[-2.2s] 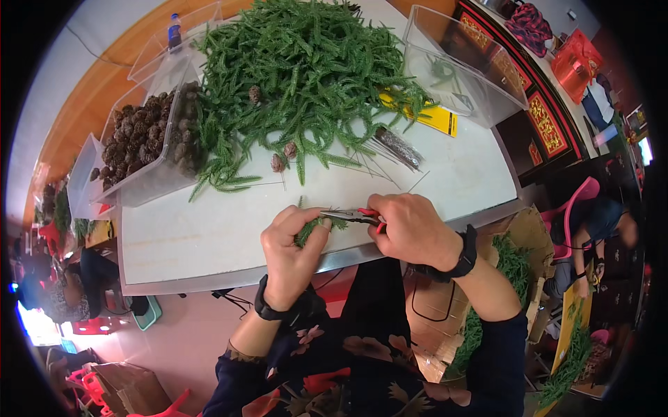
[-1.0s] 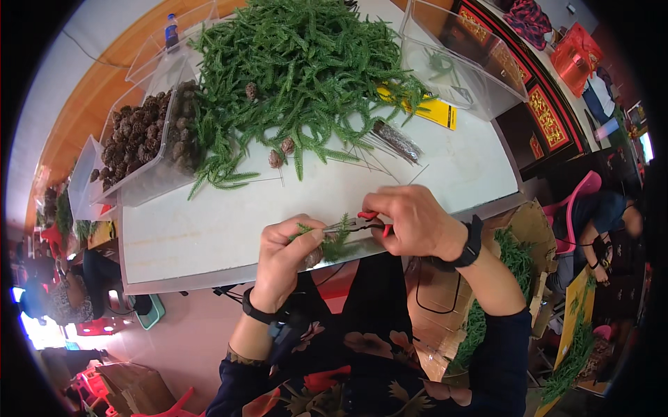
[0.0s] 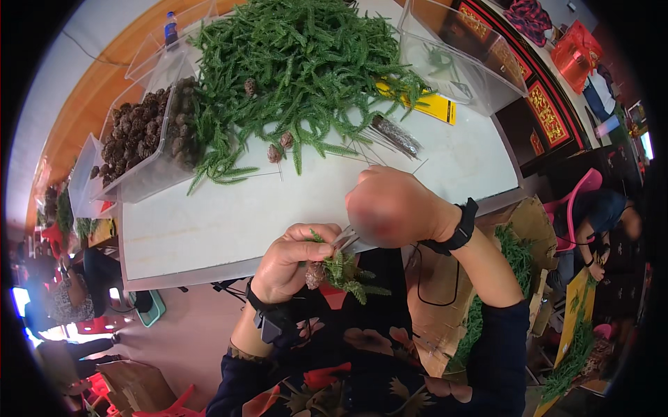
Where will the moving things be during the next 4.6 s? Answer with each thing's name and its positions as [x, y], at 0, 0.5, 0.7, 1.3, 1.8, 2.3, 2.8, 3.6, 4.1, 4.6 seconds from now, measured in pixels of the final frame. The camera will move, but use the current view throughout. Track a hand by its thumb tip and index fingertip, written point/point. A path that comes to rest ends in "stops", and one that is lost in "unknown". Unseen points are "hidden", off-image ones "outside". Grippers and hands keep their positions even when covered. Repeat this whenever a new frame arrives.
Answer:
red-handled pliers: [352, 237] [359, 217] [365, 212] [348, 225] [358, 218] [364, 220] [358, 218] [357, 217] [362, 215] [362, 209]
green sprig with pine cone: [336, 271] [317, 229] [321, 231] [333, 262] [316, 230] [320, 226] [320, 227] [321, 228] [322, 238] [327, 238]
left hand: [325, 250]/[334, 254] [317, 222]/[316, 221] [317, 223]/[321, 221] [320, 239]/[327, 235] [319, 223]/[319, 220] [319, 218]/[321, 214] [314, 217]/[318, 214] [317, 220]/[316, 217] [319, 215]/[322, 220] [323, 220]/[326, 221]
right hand: [372, 222]/[358, 208] [374, 234]/[382, 220] [372, 224]/[378, 207] [364, 220]/[360, 205] [370, 234]/[374, 222] [366, 237]/[378, 223] [375, 243]/[374, 223] [375, 239]/[373, 219] [383, 235]/[377, 211] [393, 205]/[376, 175]

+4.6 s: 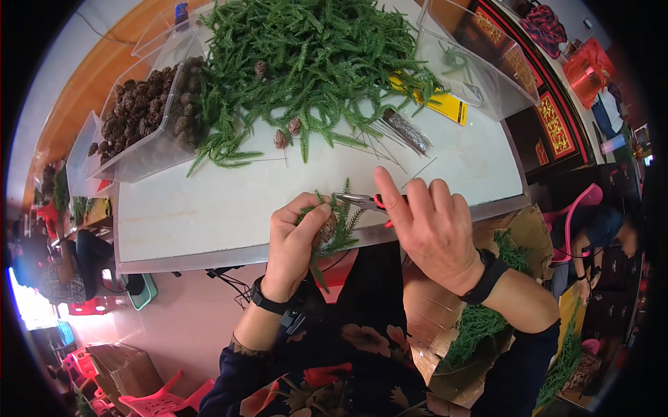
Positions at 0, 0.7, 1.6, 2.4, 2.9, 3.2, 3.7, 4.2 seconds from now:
red-handled pliers: [371, 202] [370, 220] [375, 225] [381, 229] [374, 241] [378, 242] [458, 169] [552, 112]
green sprig with pine cone: [331, 229] [335, 218] [338, 223] [343, 227] [341, 230] [342, 226] [393, 140] [463, 62]
left hand: [327, 211]/[331, 212] [322, 213]/[325, 204] [333, 224]/[337, 217] [336, 235]/[339, 225] [331, 241]/[330, 234] [335, 242]/[336, 232] [338, 244]/[317, 191] [310, 258]/[296, 214]
right hand: [402, 200]/[388, 169] [372, 250]/[365, 214] [369, 265]/[375, 225] [377, 266]/[378, 239] [371, 269]/[381, 226] [368, 272]/[374, 238] [433, 180]/[435, 168] [544, 67]/[539, 76]

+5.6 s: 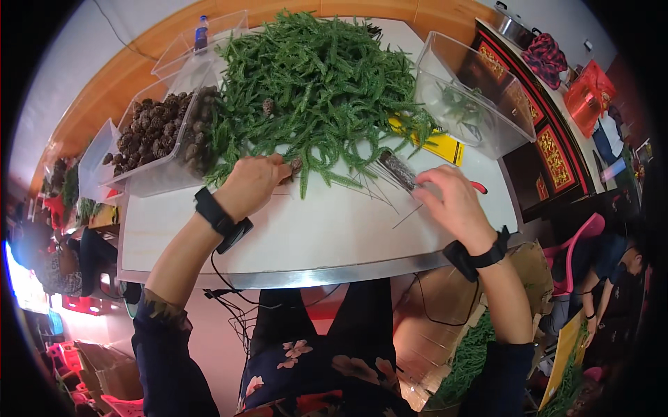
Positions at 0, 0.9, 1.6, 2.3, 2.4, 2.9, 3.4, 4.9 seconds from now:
small pine cone: [285, 175] [299, 166] [284, 163] [294, 181] [299, 183] [305, 185] [288, 181] [290, 176]
small pine cone: [295, 165] [315, 164] [329, 175] [321, 193] [324, 194] [325, 193] [322, 196] [317, 176]
left hand: [275, 183]/[284, 174] [303, 167]/[314, 158] [289, 167]/[295, 156] [304, 184]/[306, 172] [310, 188]/[312, 175] [316, 189]/[316, 177] [309, 182]/[313, 173] [295, 174]/[302, 168]
right hand: [420, 193]/[423, 182] [312, 177]/[316, 158] [325, 185]/[329, 172] [315, 180]/[314, 173] [317, 177]/[315, 171] [319, 175]/[317, 168] [327, 161]/[324, 163] [313, 190]/[322, 181]

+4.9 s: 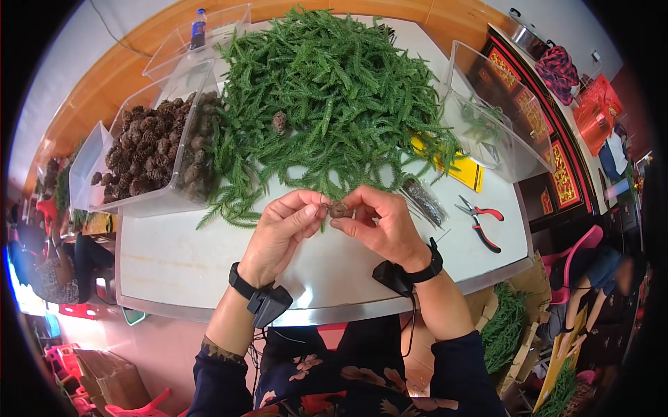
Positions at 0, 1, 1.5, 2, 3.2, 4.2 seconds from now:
small pine cone: [312, 214] [301, 203] [331, 204] [349, 198] [358, 198] [375, 187]
small pine cone: [339, 210] [352, 220] [363, 212] [353, 227] stops
green pine sprig: hidden hidden hidden hidden [320, 182] [324, 199]
left hand: [316, 209]/[323, 200] [305, 210]/[291, 201] [331, 217]/[337, 205] [267, 198]/[259, 175] [315, 236]/[315, 229] [297, 198]/[295, 179]
right hand: [335, 225]/[345, 215] [348, 229]/[367, 220] [336, 214]/[329, 199] [358, 195]/[343, 185] [369, 193]/[350, 177] [381, 193]/[368, 171]

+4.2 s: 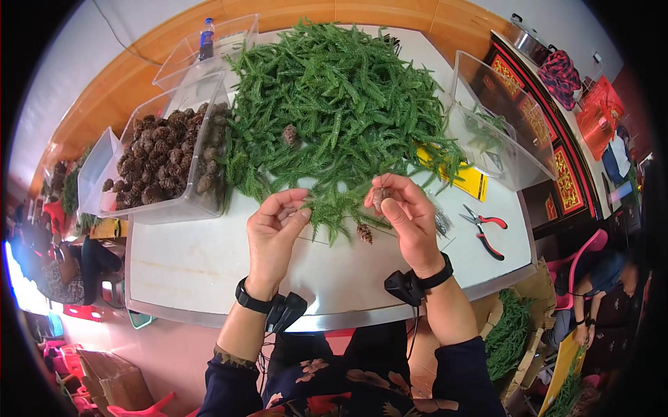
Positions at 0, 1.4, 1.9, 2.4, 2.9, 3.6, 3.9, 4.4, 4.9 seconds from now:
small pine cone: [381, 198] [345, 224] [345, 223] [332, 227] [328, 234] [348, 301] [351, 311] [351, 325] [353, 337]
green pine sprig: [332, 210] [323, 206] [325, 212] [322, 210] [328, 206] [342, 285] [356, 295] [362, 313] [369, 326]
left hand: [306, 208]/[305, 190] [305, 213]/[305, 199] [310, 218]/[312, 206] [312, 214]/[318, 204] [320, 219]/[321, 206] [345, 289]/[346, 282] [349, 296]/[353, 293] [351, 304]/[356, 302] [359, 313]/[358, 312]
right hand: [387, 204]/[375, 183] [344, 231]/[340, 221] [344, 230]/[342, 219] [335, 237]/[335, 219] [329, 245]/[331, 230] [353, 280]/[348, 274] [362, 286]/[360, 282] [372, 304]/[356, 306] [380, 316]/[360, 315]

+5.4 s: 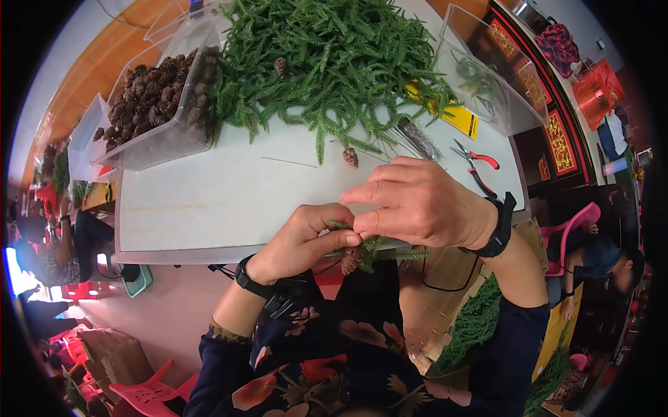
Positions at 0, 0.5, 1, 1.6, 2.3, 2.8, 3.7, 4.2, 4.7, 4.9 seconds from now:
small pine cone: [351, 261] [355, 234] [349, 240] [358, 253] [359, 259] [354, 261] [347, 265] [352, 265] stops
green pine sprig: [368, 248] [353, 210] [361, 225] [375, 241] [373, 252] [359, 241] [359, 261] [359, 239] [366, 256] [365, 257]
left hand: [357, 239]/[354, 238] [351, 223]/[352, 209] [347, 215]/[356, 210] [360, 232]/[365, 231] [362, 240]/[364, 234] [362, 230]/[359, 225] [354, 241]/[359, 244] [358, 244]/[358, 237] [359, 245]/[361, 243] [357, 245]/[362, 244]
right hand: [375, 231]/[362, 224] [371, 220]/[371, 211] [376, 197]/[371, 185] [385, 218]/[386, 206] [380, 231]/[377, 220] [376, 236]/[371, 226] [378, 241]/[367, 233] [373, 241]/[375, 227] [376, 236]/[373, 225] [373, 240]/[369, 227]

